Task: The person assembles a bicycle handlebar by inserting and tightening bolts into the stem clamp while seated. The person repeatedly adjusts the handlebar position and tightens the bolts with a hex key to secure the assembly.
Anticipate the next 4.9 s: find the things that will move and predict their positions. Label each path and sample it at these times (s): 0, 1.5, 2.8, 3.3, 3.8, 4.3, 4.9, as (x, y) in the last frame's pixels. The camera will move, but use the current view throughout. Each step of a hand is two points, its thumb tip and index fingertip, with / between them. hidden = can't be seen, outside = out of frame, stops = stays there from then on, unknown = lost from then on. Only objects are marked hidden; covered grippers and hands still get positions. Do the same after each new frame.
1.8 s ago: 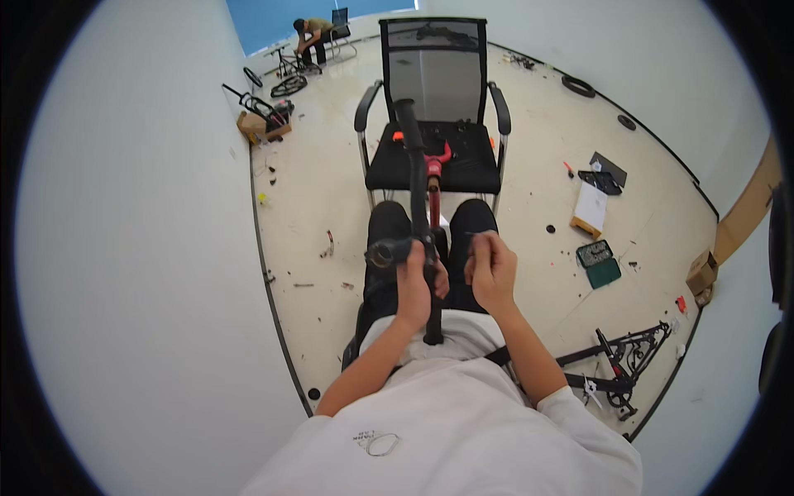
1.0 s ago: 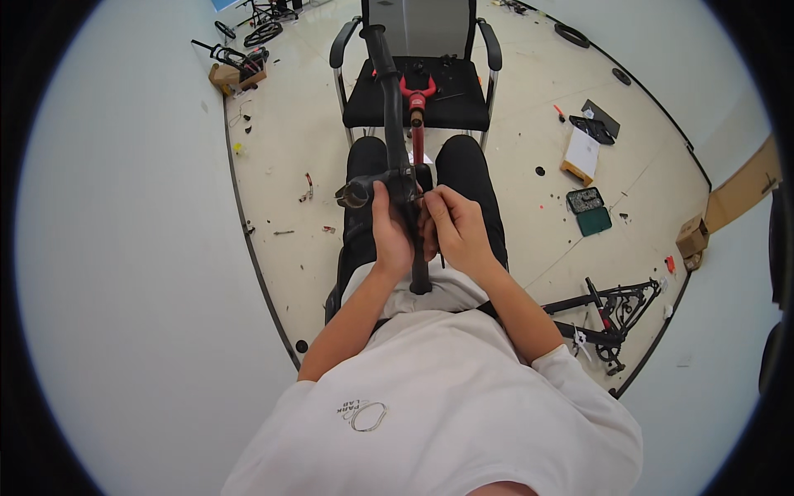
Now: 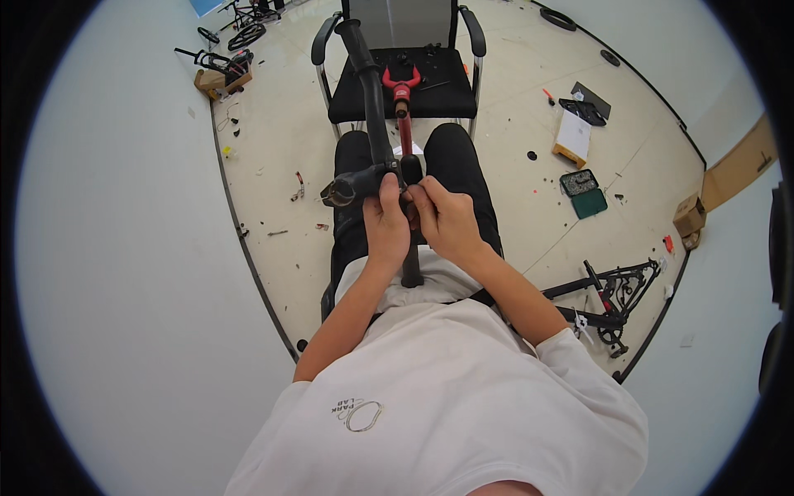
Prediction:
black handlebar with stem: (386, 175) (383, 176) (394, 182) (407, 182) (408, 183) (398, 187) (401, 182)
L-shaped hex key: (419, 216) (437, 260) (442, 154) (453, 154) (451, 163) (440, 176) (433, 189)
left hand: (387, 176)/(409, 195) (376, 175)/(403, 181) (373, 179)/(414, 198) (389, 178)/(424, 205) stops
right hand: (412, 192)/(416, 199) (429, 209)/(419, 237) (430, 178)/(427, 169) (445, 176)/(447, 165) (433, 182)/(443, 171) (427, 180)/(443, 175) (429, 184)/(436, 195)

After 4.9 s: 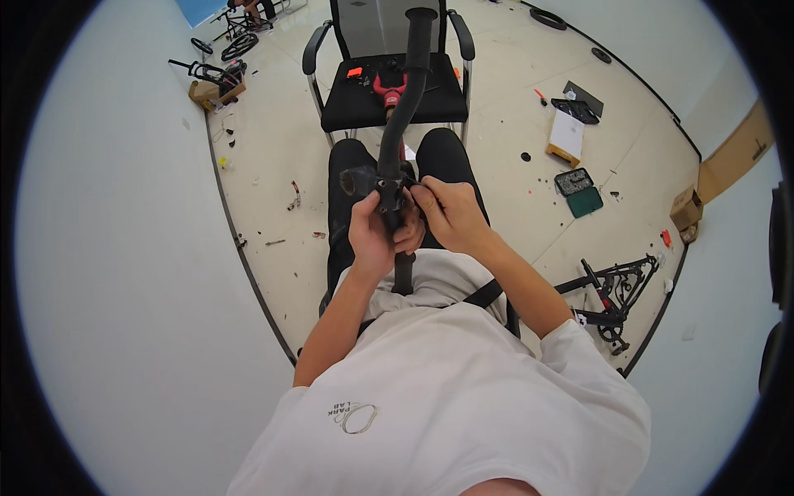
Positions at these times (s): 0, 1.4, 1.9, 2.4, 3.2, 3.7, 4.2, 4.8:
black handlebar with stem: (388, 190) (381, 184) (382, 184) (376, 186) (380, 182) (379, 184) (374, 185) (366, 199)
L-shaped hex key: (421, 195) (414, 198) (416, 203) (420, 211) (408, 206) (406, 212) (406, 211) (403, 224)
left hand: (370, 190)/(409, 211) (362, 184)/(402, 194) (362, 187)/(400, 196) (366, 185)/(396, 197) (386, 199)/(400, 170) (293, 134)/(314, 127) (364, 51)/(359, 61) (350, 58)/(352, 74)
right hand: (416, 190)/(425, 200) (405, 204)/(422, 203) (416, 208)/(426, 215) (420, 217)/(428, 232) (381, 244)/(400, 211) (385, 241)/(398, 220) (387, 244)/(403, 224) (385, 245)/(411, 241)

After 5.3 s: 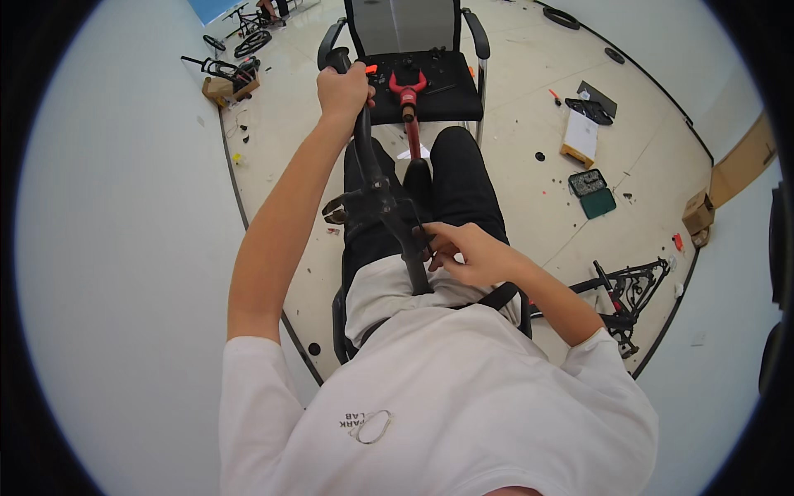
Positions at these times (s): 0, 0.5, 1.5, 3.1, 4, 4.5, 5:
black handlebar with stem: (378, 201) (384, 193) (402, 198) (369, 212) (372, 209) (381, 215) (380, 211)
L-shaped hex key: (424, 234) (423, 224) (429, 239) (414, 198) (408, 213) (408, 225) (405, 233)
left hand: (361, 66)/(357, 75) (376, 67)/(373, 78) (404, 58)/(401, 72) (363, 47)/(351, 66) (367, 39)/(358, 69) (388, 37)/(381, 59) (393, 47)/(383, 69)
right hand: (436, 263)/(422, 233) (434, 248)/(416, 222) (427, 250)/(418, 222) (421, 193)/(420, 173) (410, 217)/(416, 223) (403, 246)/(392, 240) (389, 257)/(400, 257)

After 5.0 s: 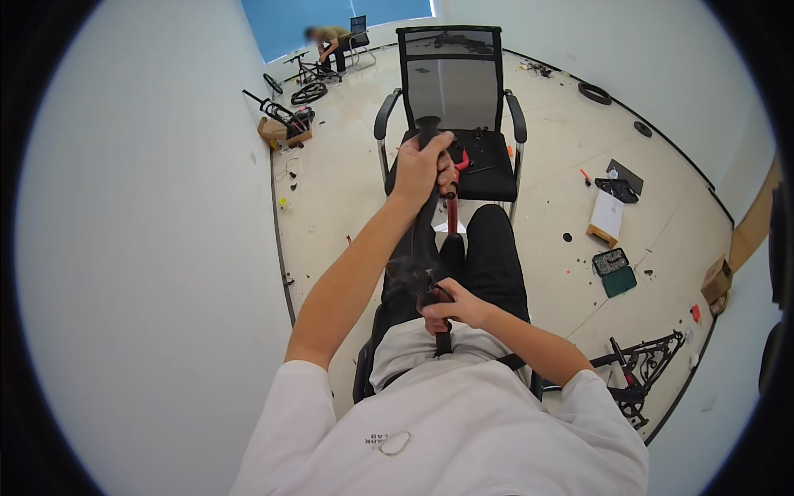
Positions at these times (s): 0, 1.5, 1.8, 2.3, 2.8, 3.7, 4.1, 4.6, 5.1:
black handlebar with stem: (423, 273) (418, 278) (418, 272) (428, 265) (430, 266) (438, 260) (439, 265) stops
L-shaped hex key: (440, 295) (452, 304) (453, 301) (452, 275) (451, 274) (458, 270) (476, 269) (465, 289) (457, 268)
left hand: (450, 134)/(440, 153) (430, 132)/(421, 148) (432, 132)/(422, 147) (437, 144)/(431, 154) (440, 142)/(435, 151) (466, 139)/(459, 148) (457, 139)/(451, 148) (444, 136)/(437, 147) (449, 135)/(444, 148)
right hand: (424, 314)/(434, 315) (449, 306)/(456, 323) (441, 308)/(452, 305) (442, 275)/(441, 277) (442, 277)/(446, 275) (455, 271)/(456, 280) (473, 258)/(475, 269) (454, 257)/(456, 278) (446, 270)/(454, 267)

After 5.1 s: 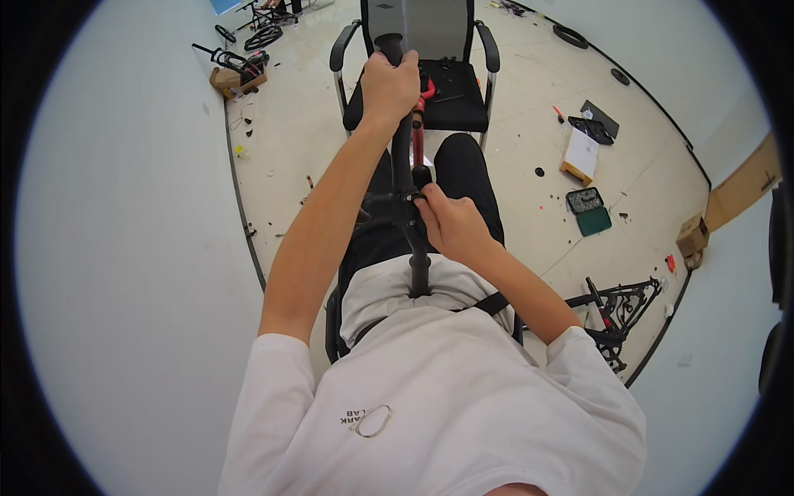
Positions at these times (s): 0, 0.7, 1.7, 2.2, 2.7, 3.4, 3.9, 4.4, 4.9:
black handlebar with stem: (404, 207) (399, 202) (396, 202) (399, 202) (397, 198) (421, 210) (415, 208) (403, 203) (403, 200)
L-shaped hex key: (427, 203) (429, 199) (413, 179) (423, 179) (423, 170) (442, 182) (449, 168) (442, 214) (440, 220)
left hand: (413, 55)/(408, 69) (402, 68)/(395, 78) (407, 77)/(400, 82) (411, 61)/(402, 69) (410, 11)/(405, 31) (421, 30)/(413, 50) (414, 40)/(409, 61) (401, 49)/(401, 69) (390, 48)/(390, 64)
right hand: (414, 206)/(423, 202) (413, 205)/(419, 194) (401, 190)/(409, 161) (446, 148)/(427, 178) (424, 145)/(424, 163) (432, 78)/(430, 117) (426, 107)/(446, 116) (425, 258)/(452, 268) (440, 231)/(448, 227)

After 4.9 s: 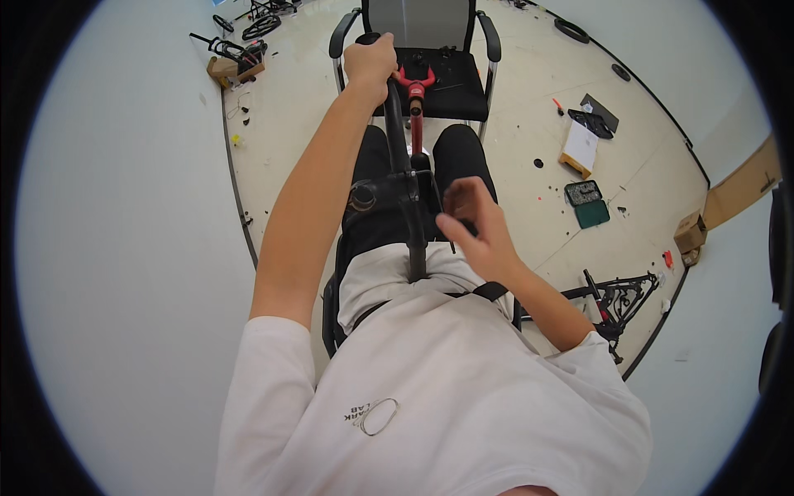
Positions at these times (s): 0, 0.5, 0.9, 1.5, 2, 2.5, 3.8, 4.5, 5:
black handlebar with stem: (403, 187) (415, 194) (412, 197) (409, 193) (419, 189) (408, 187) (411, 194) (410, 194) (398, 189)
L-shaped hex key: (442, 207) (441, 187) (439, 160) (436, 152) (440, 178) (435, 194) (436, 168) (437, 154) (424, 187)
left hand: (393, 35)/(392, 50) (420, 31)/(419, 51) (428, 26)/(418, 43) (417, 26)/(413, 46) (430, 28)/(429, 47) (408, 30)/(406, 48) (425, 27)/(419, 44) (425, 26)/(420, 43) (400, 33)/(395, 45)
right hand: (442, 218)/(450, 215) (435, 189)/(426, 201) (422, 129)/(433, 123) (407, 104)/(427, 100) (459, 119)/(459, 120) (439, 227)/(445, 219) (431, 171)/(445, 164) (436, 117)/(443, 135) (434, 203)/(436, 208)

